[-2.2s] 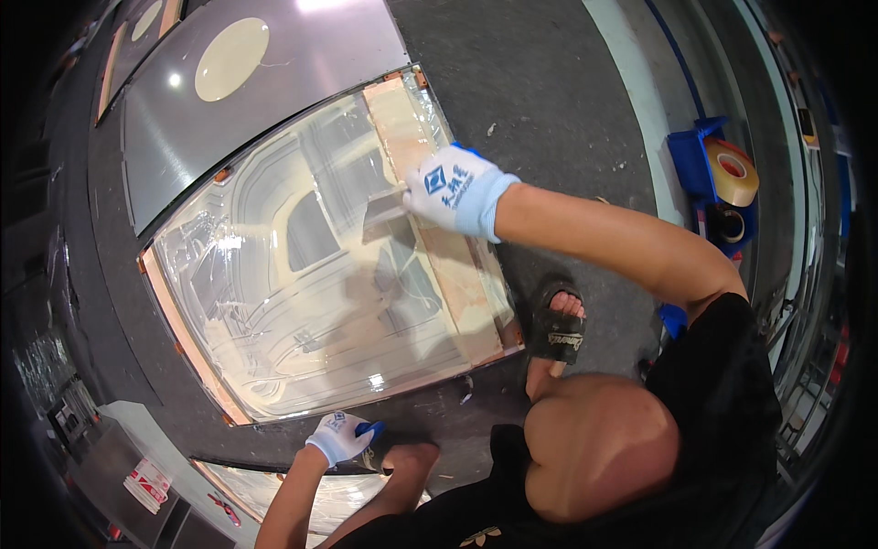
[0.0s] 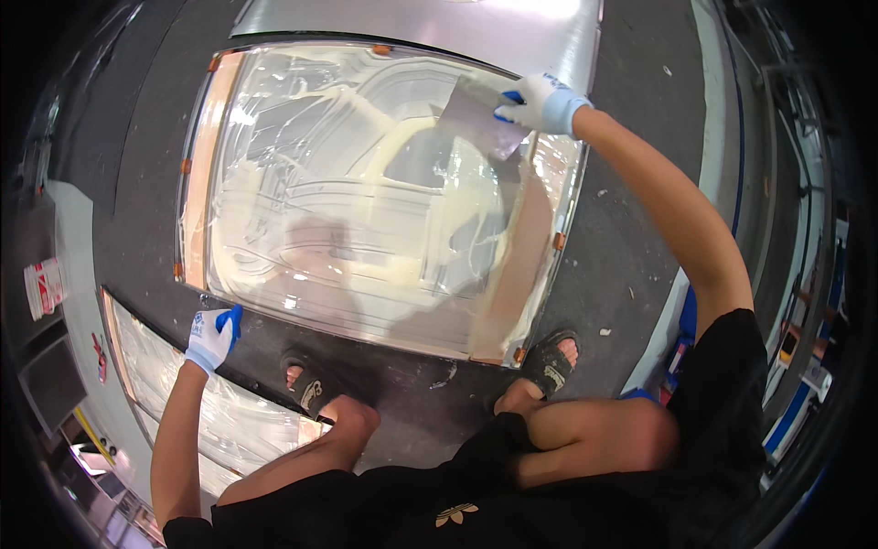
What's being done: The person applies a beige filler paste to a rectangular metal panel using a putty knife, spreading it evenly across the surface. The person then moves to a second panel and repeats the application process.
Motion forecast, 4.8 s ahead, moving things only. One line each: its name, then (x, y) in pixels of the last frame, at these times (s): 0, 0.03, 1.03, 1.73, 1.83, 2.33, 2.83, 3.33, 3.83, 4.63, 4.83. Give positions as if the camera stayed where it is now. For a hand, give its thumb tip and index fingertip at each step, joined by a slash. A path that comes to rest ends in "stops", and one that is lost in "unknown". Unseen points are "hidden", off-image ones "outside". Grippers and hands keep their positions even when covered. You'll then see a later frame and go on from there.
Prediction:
flat metal putty scraper: (483, 117) (482, 103) (451, 141) (239, 235) (229, 260) (253, 97) (211, 84) (213, 78) (205, 76) (198, 108) (197, 116)
left hand: (235, 311)/(233, 324) (229, 310)/(229, 321) (197, 301)/(188, 311) (207, 301)/(191, 312) stops
right hand: (499, 121)/(510, 116) (497, 105)/(508, 101) (472, 139)/(482, 138) (252, 246)/(261, 238) (241, 262)/(251, 253) (251, 88)/(272, 88) (208, 84)/(224, 93) (207, 72)/(221, 77) (201, 80)/(216, 85) (196, 106)/(210, 114) (197, 113)/(210, 123)

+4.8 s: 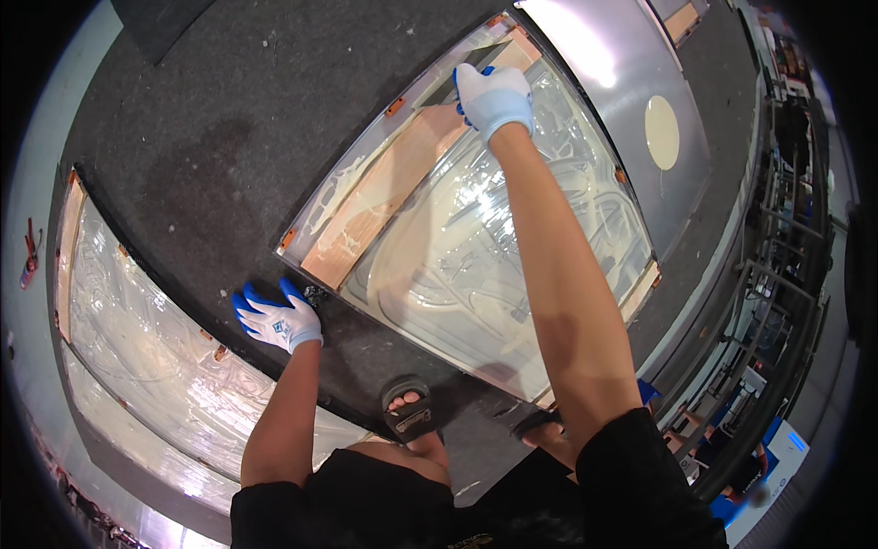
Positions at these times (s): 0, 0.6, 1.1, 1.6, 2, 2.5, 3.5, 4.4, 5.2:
flat metal putty scraper: (460, 71) (454, 69) (431, 116) (378, 151) (381, 175) (381, 160) (337, 227) (416, 184) (355, 313)
right hand: (468, 72)/(469, 98) (463, 67)/(464, 94) (437, 117)/(444, 144) (370, 156)/(375, 192) (378, 179)/(389, 214) (379, 167)/(389, 201) (323, 241)/(342, 270) (429, 205)/(445, 199) (406, 332)/(398, 313)

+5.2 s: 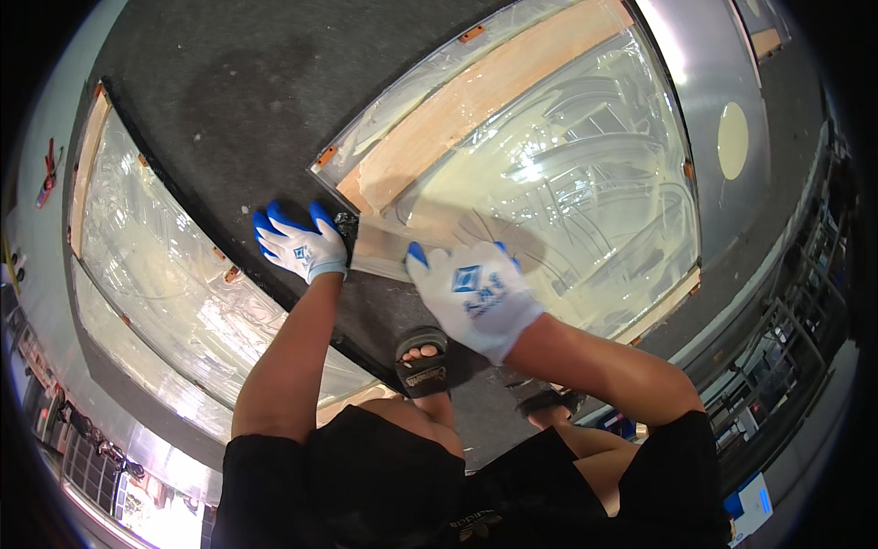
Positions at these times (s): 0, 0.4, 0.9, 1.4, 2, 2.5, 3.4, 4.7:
flat metal putty scraper: (390, 250) (510, 224) (449, 204) (371, 187) (369, 175) (500, 115) (673, 106) (509, 224)
left hand: (315, 206)/(266, 204) (312, 204)/(264, 203) (313, 203)/(265, 203) (315, 202)/(266, 201) (316, 203)/(267, 202) (312, 202)/(266, 202) (247, 199)/(248, 186) (433, 354)/(431, 342)
right hand: (443, 280)/(438, 257) (525, 218)/(538, 216) (492, 217)/(511, 216) (402, 196)/(422, 192) (390, 172)/(420, 178) (519, 127)/(535, 142) (685, 127)/(679, 117) (510, 252)/(511, 244)

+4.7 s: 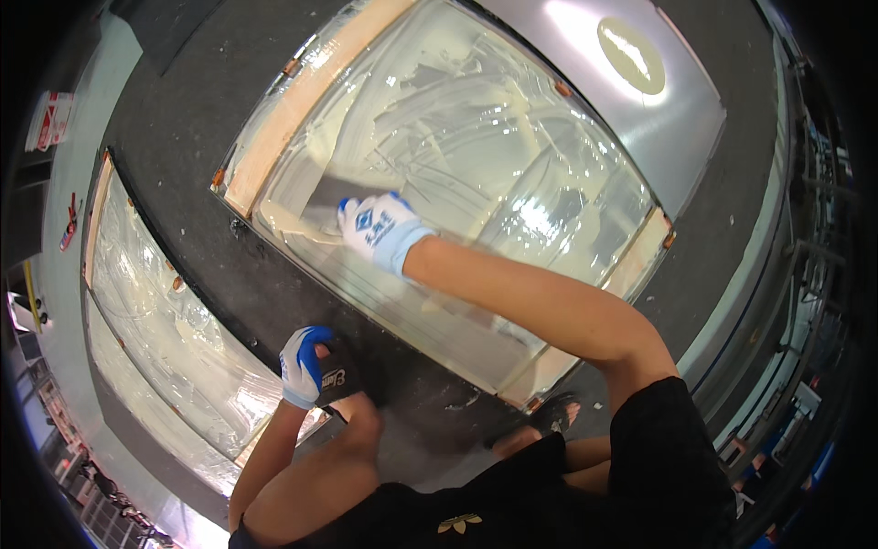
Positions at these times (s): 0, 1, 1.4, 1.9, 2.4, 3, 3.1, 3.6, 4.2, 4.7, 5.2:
flat metal putty scraper: (350, 196) (449, 287) (468, 277) (581, 179) (602, 199) (569, 262) (550, 290) (505, 354) (633, 196) (520, 210) (488, 252)
left hand: (316, 346)/(324, 340) (411, 477)/(377, 455) (408, 470)/(384, 447) (408, 453)/(385, 427) (412, 452)/(387, 426) (417, 448)/(392, 421) (418, 449)/(393, 422) (417, 449)/(391, 426) (417, 448)/(390, 423) (422, 446)/(406, 421) (421, 449)/(405, 425)
right hand: (357, 223)/(363, 218) (478, 311)/(481, 303) (482, 270)/(485, 258) (613, 169)/(614, 152) (619, 209)/(620, 204) (577, 293)/(576, 285) (565, 323)/(563, 314) (527, 363)/(532, 356) (652, 199)/(652, 186) (526, 251)/(527, 242) (516, 273)/(518, 264)

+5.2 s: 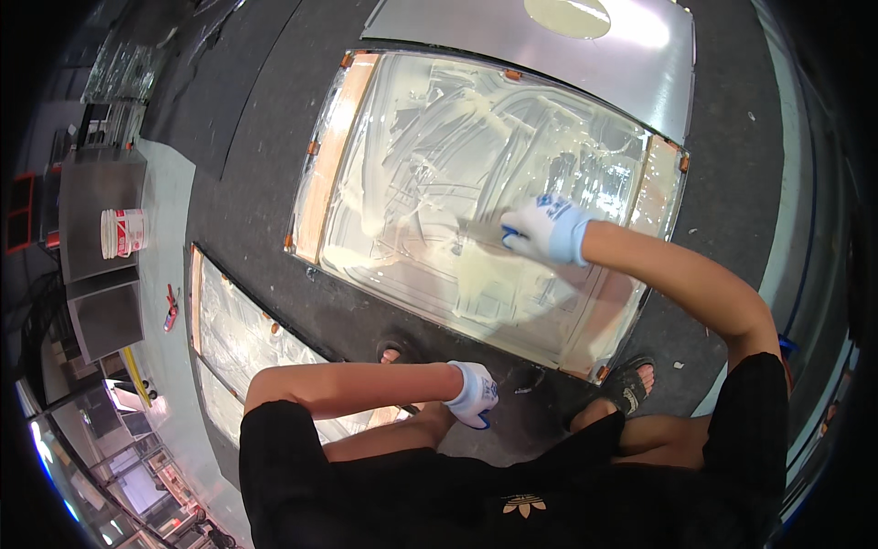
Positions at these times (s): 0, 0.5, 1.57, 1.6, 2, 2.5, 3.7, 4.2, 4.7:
flat metal putty scraper: (486, 232) (517, 220) (535, 199) (533, 204) (542, 243) (538, 228) (542, 180) (530, 149) (564, 146)
left hand: (483, 428)/(471, 409) (474, 423)/(466, 406) (465, 423)/(454, 407) (467, 423)/(456, 407) (468, 418)/(460, 404) (469, 415)/(460, 403) (467, 410)/(449, 394) (470, 412)/(458, 394) (470, 410)/(462, 395)
right hand: (514, 241)/(518, 235) (542, 228)/(547, 222) (554, 207)/(557, 201) (554, 216)/(553, 209) (575, 262)/(567, 255) (556, 233)/(545, 201) (566, 191)/(561, 184) (541, 164)/(555, 161) (571, 150)/(587, 151)

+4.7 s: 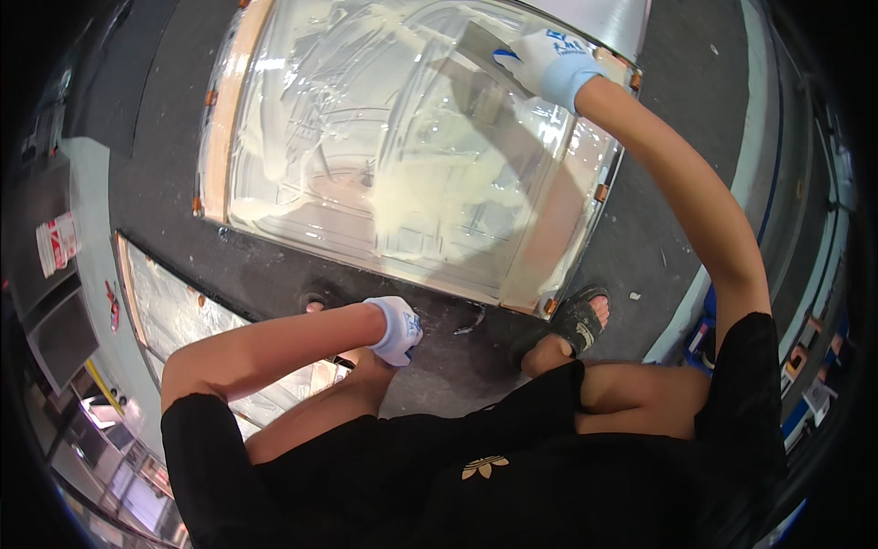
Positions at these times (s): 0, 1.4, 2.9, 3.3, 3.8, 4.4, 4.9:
flat metal putty scraper: (488, 54) (485, 77) (441, 139) (323, 76) (292, 81) (372, 98) (407, 114)
left hand: (407, 360)/(396, 343) (407, 368)/(394, 351) (422, 151)/(413, 141) (320, 82)/(321, 69) (293, 102)/(285, 104) (347, 138)/(353, 121) (377, 153)/(388, 144)
right hand: (497, 57)/(517, 59) (493, 73)/(507, 69) (479, 146)/(477, 138) (406, 75)/(415, 50) (474, 95)/(482, 80) (422, 106)/(423, 73) (428, 152)/(438, 139)

